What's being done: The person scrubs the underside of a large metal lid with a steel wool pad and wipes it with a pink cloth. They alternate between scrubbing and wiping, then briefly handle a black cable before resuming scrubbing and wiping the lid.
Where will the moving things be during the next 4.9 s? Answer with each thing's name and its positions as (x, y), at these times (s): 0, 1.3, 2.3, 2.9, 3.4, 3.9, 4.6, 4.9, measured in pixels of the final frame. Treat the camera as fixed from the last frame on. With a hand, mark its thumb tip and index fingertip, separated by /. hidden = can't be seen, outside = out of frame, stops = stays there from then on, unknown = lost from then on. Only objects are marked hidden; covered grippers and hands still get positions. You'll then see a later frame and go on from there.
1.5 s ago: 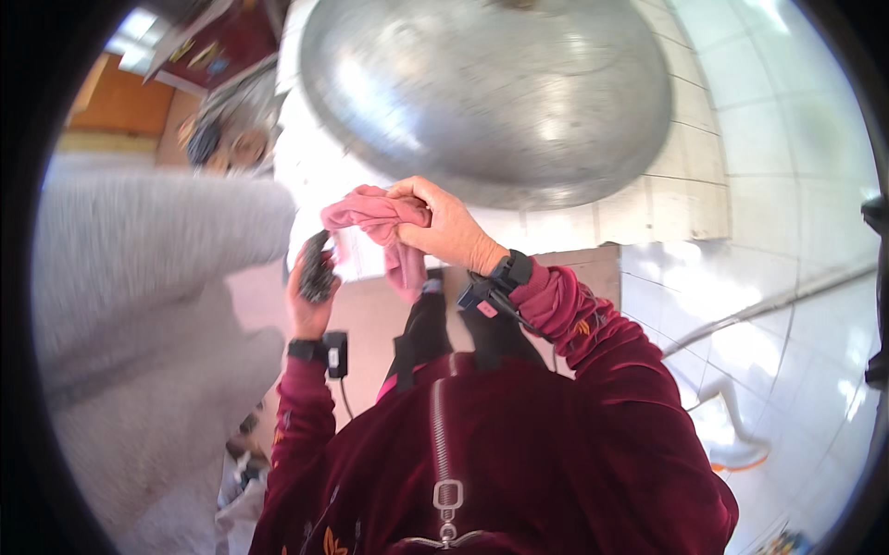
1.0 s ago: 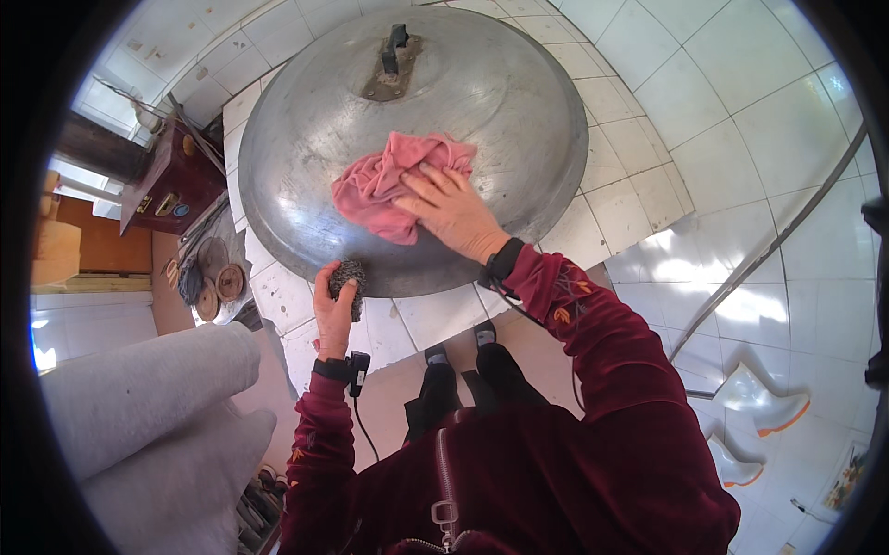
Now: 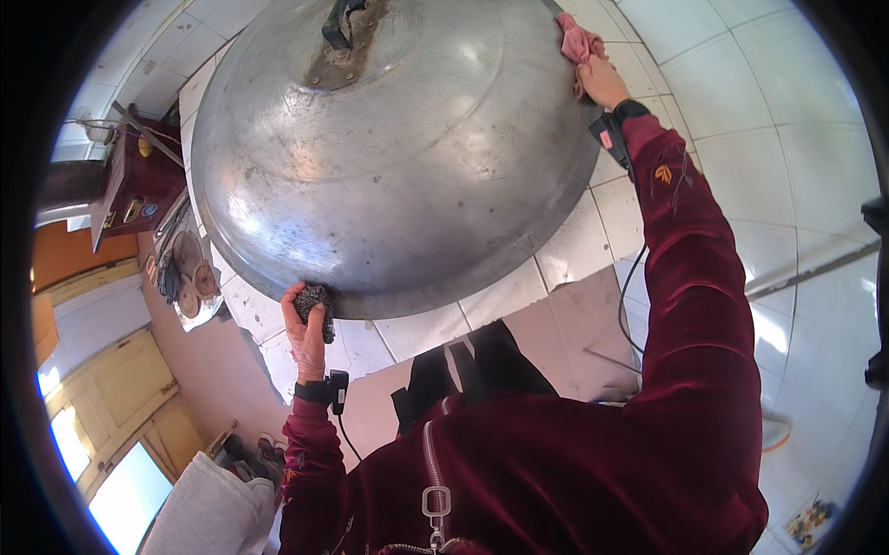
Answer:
pink cloth: (578, 46) (449, 193) (547, 35) outside (386, 91) (310, 89) (293, 39) (267, 143)
steel wool pad: (315, 308) (323, 291) (322, 309) (322, 310) (330, 294) (334, 293) stops
left hand: (316, 306)/(303, 285) (328, 294)/(317, 269) (325, 312)/(315, 292) (325, 315)/(314, 296) (332, 302)/(320, 282) (337, 300)/(325, 279) stops
right hand: (579, 62)/(587, 65) (506, 202)/(538, 159) (538, 38)/(539, 16) (420, 15)/outside (387, 140)/(355, 109) (304, 125)/(282, 106) (275, 72)/(264, 57) (288, 185)/(256, 176)

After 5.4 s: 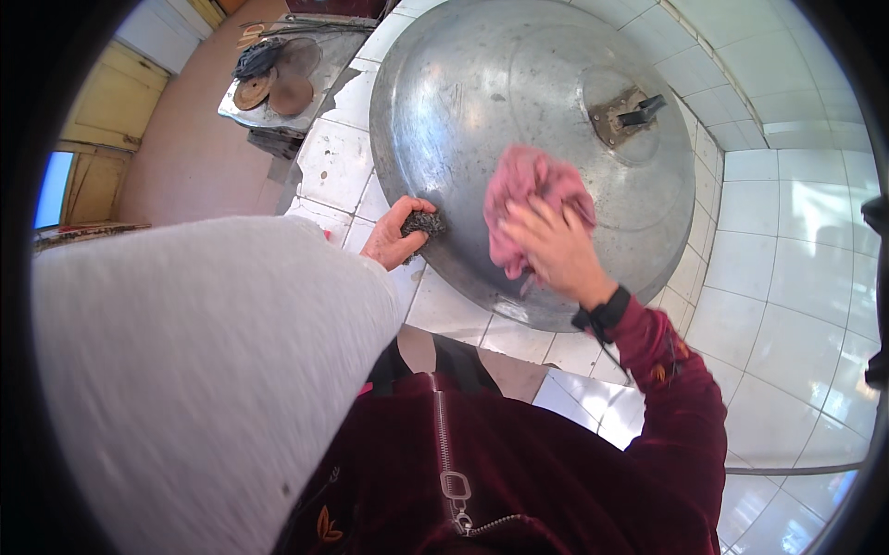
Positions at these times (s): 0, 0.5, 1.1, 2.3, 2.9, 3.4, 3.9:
pink cloth: (535, 204) (464, 44) (413, 174) (641, 295) (671, 231) (584, 246) (650, 170)
steel wool pad: (424, 225) (426, 226) (355, 239) (400, 198) (398, 204) (414, 207) (411, 217)
left hand: (421, 235)/(429, 213) (424, 239)/(432, 216) (354, 241)/(355, 214) (401, 194)/(406, 170) (401, 201)/(401, 174) (415, 208)/(417, 183) (412, 219)/(415, 194)
right hand: (529, 254)/(508, 227) (432, 65)/(427, 50) (407, 222)/(388, 199) (635, 308)/(638, 294) (672, 231)/(684, 222) (559, 277)/(564, 252) (636, 182)/(648, 155)

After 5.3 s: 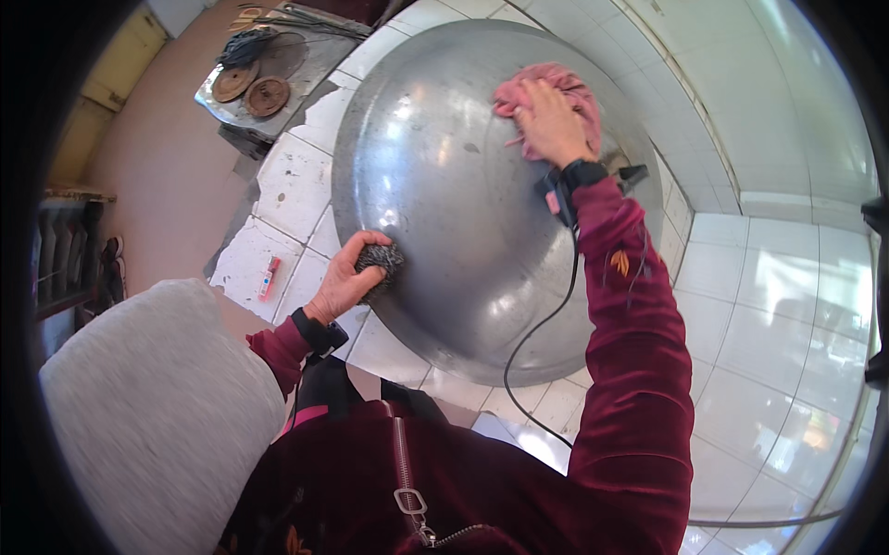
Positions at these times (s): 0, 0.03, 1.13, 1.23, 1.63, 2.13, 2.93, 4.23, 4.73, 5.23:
pink cloth: (551, 105) (553, 98) (417, 66) (400, 83) (372, 212) (465, 350) (610, 328) (641, 279) (553, 370) (528, 305)
steel wool pad: (379, 264) (380, 263) (392, 259) (384, 261) (300, 257) (375, 239) (369, 240) (359, 246) (383, 245) (387, 246)
left hand: (379, 270)/(386, 245) (380, 270)/(387, 245) (392, 270)/(400, 244) (385, 269)/(392, 240) (301, 256)/(302, 227) (378, 239)/(390, 209) (371, 237)/(380, 210) (361, 247)/(368, 217) (386, 246)/(394, 218) (389, 251)/(399, 224)
right hand: (516, 116)/(523, 86) (518, 99)/(526, 73) (382, 97)/(375, 80) (374, 126)/(363, 105) (371, 274)/(350, 250) (459, 391)/(451, 377) (603, 338)/(609, 330) (639, 285)/(641, 274) (549, 370)/(558, 361) (514, 322)/(535, 286)

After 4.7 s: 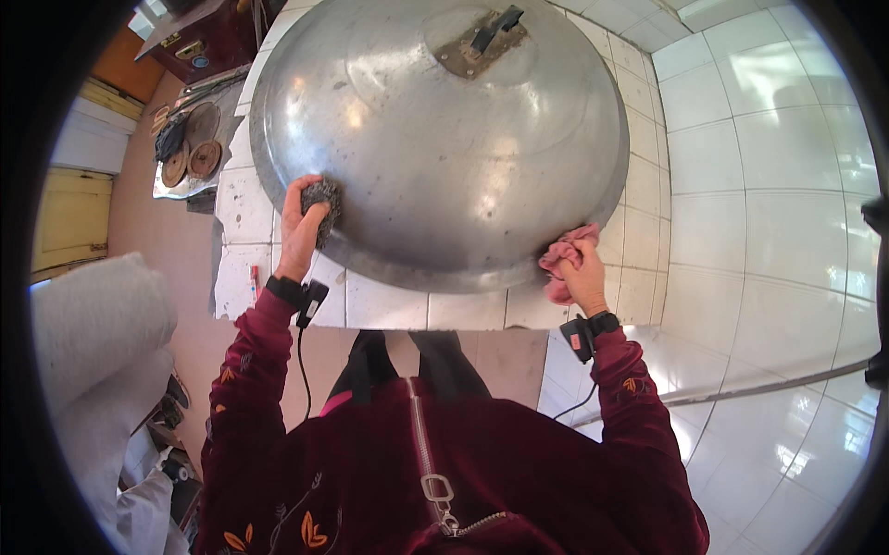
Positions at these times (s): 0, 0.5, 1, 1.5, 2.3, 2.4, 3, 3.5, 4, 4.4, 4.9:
pink cloth: (567, 258) (472, 189) (540, 113) (451, 221) (536, 262) (535, 259) (536, 262) (534, 261) (529, 275) stops
steel wool pad: (321, 205) (324, 205) (331, 206) (328, 197) (343, 185) (345, 194) (374, 192) (382, 206) (398, 260) (375, 262) (379, 249)
left hand: (322, 205)/(319, 180) (328, 207)/(326, 182) (332, 207)/(329, 183) (325, 193)/(327, 166) (319, 163)/(355, 147) (329, 172)/(354, 154) (372, 179)/(378, 151) (383, 195)/(385, 167) (402, 257)/(398, 225) (376, 259)/(370, 231) (372, 247)/(370, 219)
right hand: (563, 259)/(569, 247) (477, 215)/(473, 167) (538, 114)/(547, 86) (477, 264)/(447, 234) (535, 287)/(558, 261) (533, 287)/(555, 262) (553, 278)/(565, 265) (552, 270)/(561, 253) (474, 281)/(497, 235) (437, 297)/(449, 253) (383, 261)/(390, 235)

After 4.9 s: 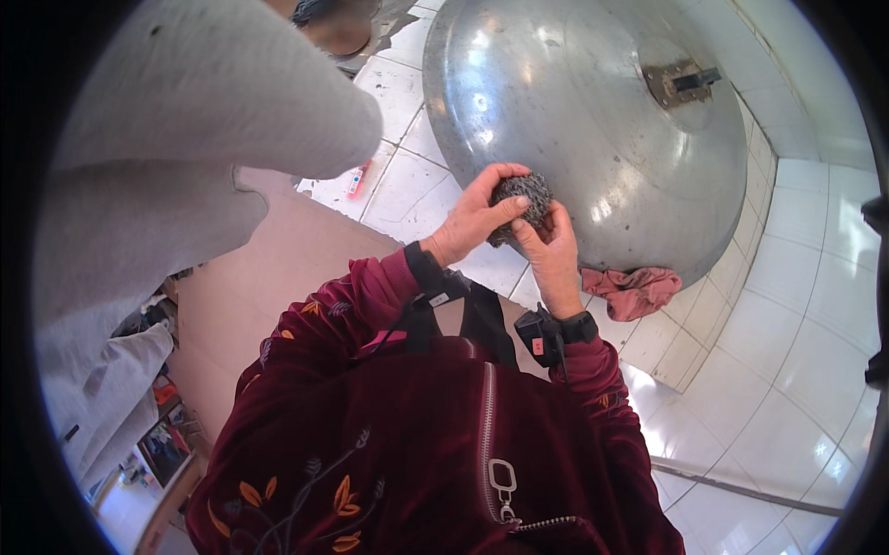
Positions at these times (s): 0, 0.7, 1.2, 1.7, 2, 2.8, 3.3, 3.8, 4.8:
pink cloth: (635, 291) (635, 291) (635, 291) (650, 323) (680, 346) (688, 348) (696, 334) (695, 326) (692, 321)
steel wool pad: (521, 205) (648, 262) (627, 276) (636, 300) (671, 337) (683, 342) (688, 327) (692, 320) (691, 309)
left hand: (523, 201)/(527, 175) (518, 102)/(524, 93) (677, 65)/(669, 53) (694, 70)/(683, 67) (700, 70)/(687, 62) (657, 34)/(666, 45) (660, 45)/(666, 53) (671, 39)/(666, 29) (682, 63)/(662, 58)
right hand: (519, 219)/(531, 198) (663, 273)/(662, 256) (633, 284)/(643, 282) (647, 314)/(644, 300) (678, 357)/(678, 339) (688, 359)/(688, 343) (697, 346)/(695, 329) (702, 337)/(698, 320) (703, 326)/(701, 309)

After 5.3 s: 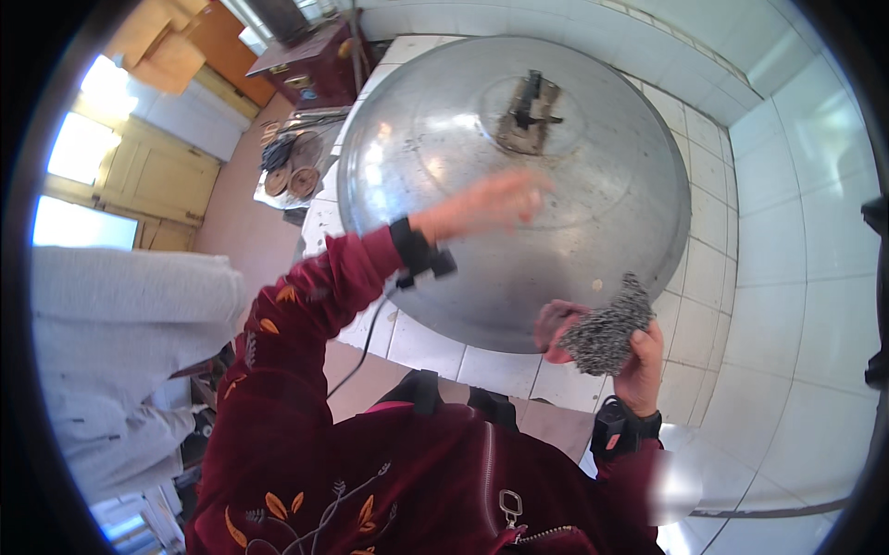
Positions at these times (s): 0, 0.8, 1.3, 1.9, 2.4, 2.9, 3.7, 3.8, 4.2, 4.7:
pink cloth: (558, 329) (445, 330) (588, 346) (614, 364) (603, 369) stops
steel wool pad: (608, 329) (391, 280) (416, 274) (494, 300) (528, 285) (603, 167) (596, 163) (574, 165) (591, 168) (606, 189)
left hand: (537, 202)/(550, 185) (372, 269)/(408, 263) (393, 266)/(429, 262) (480, 288)/(499, 291) (519, 293)/(528, 280) (452, 250)/(447, 207) stops
right hand: (633, 329)/(620, 302) (470, 299)/(463, 289) (632, 338)/(631, 318) (645, 359)/(652, 350) (533, 305)/(540, 271) (565, 197)/(589, 169) (575, 190)/(579, 180) (570, 194)/(576, 190) (594, 195)/(600, 182) (620, 190)/(631, 168)

